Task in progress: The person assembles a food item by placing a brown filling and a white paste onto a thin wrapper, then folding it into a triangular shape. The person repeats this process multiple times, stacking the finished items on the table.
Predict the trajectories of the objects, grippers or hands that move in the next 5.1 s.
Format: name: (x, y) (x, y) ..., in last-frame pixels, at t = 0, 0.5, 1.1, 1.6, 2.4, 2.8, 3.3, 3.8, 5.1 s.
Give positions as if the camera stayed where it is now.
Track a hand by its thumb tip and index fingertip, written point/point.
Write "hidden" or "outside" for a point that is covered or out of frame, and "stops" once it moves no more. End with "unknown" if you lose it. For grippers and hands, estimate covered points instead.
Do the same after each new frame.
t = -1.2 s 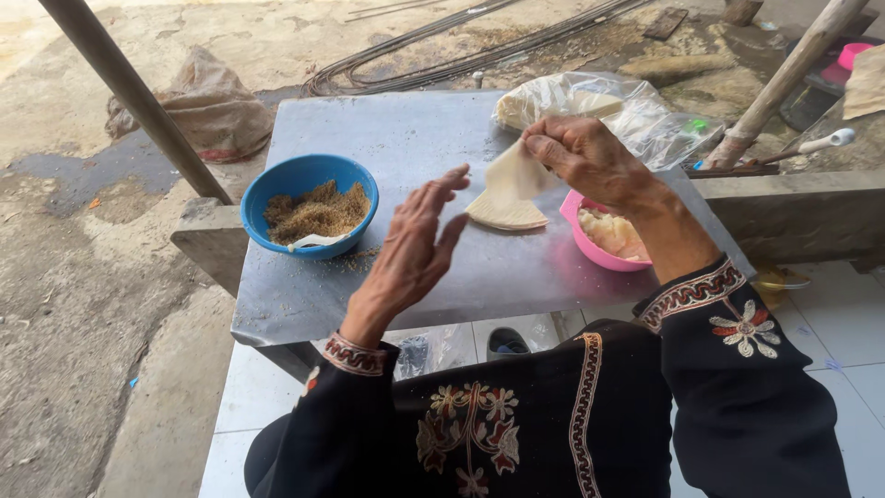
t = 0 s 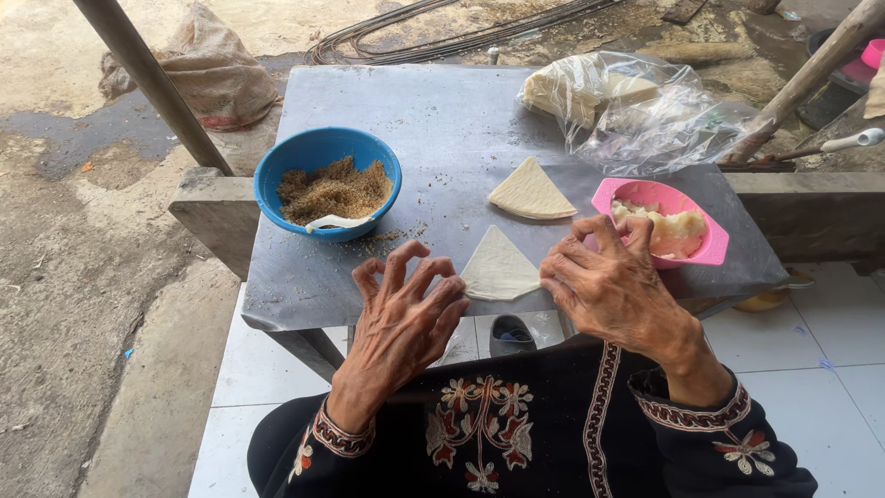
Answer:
left hand: (462, 311)/(460, 294) (479, 317)/(472, 291) (474, 312)/(463, 296) (466, 308)/(451, 293) (473, 306)/(460, 271) (471, 309)/(461, 272) (468, 310)/(458, 271) (470, 309)/(460, 272) (484, 309)/(474, 257)
right hand: (544, 287)/(549, 277) (494, 231)/(491, 215) (486, 224)/(486, 220) (534, 276)/(522, 264) (669, 272)/(676, 252) (668, 268)/(678, 255) (694, 272)/(694, 260) (686, 280)/(685, 256) (694, 270)/(701, 264)

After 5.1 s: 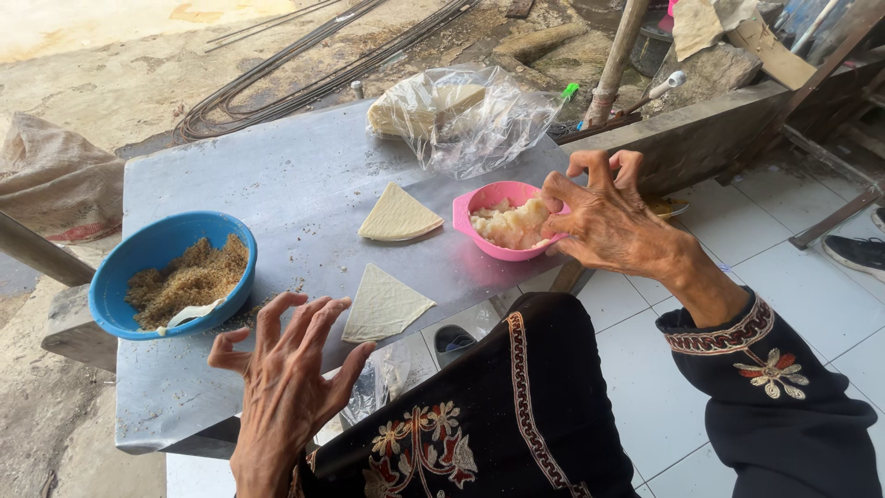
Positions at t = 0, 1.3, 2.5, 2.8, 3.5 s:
left hand: (370, 355)/(344, 307) (380, 353)/(353, 309) (374, 368)/(355, 344) stops
right hand: (553, 249)/(556, 241) (552, 262)/(556, 225) (413, 285)/(373, 266) (400, 278)/(365, 265) (419, 285)/(368, 268)

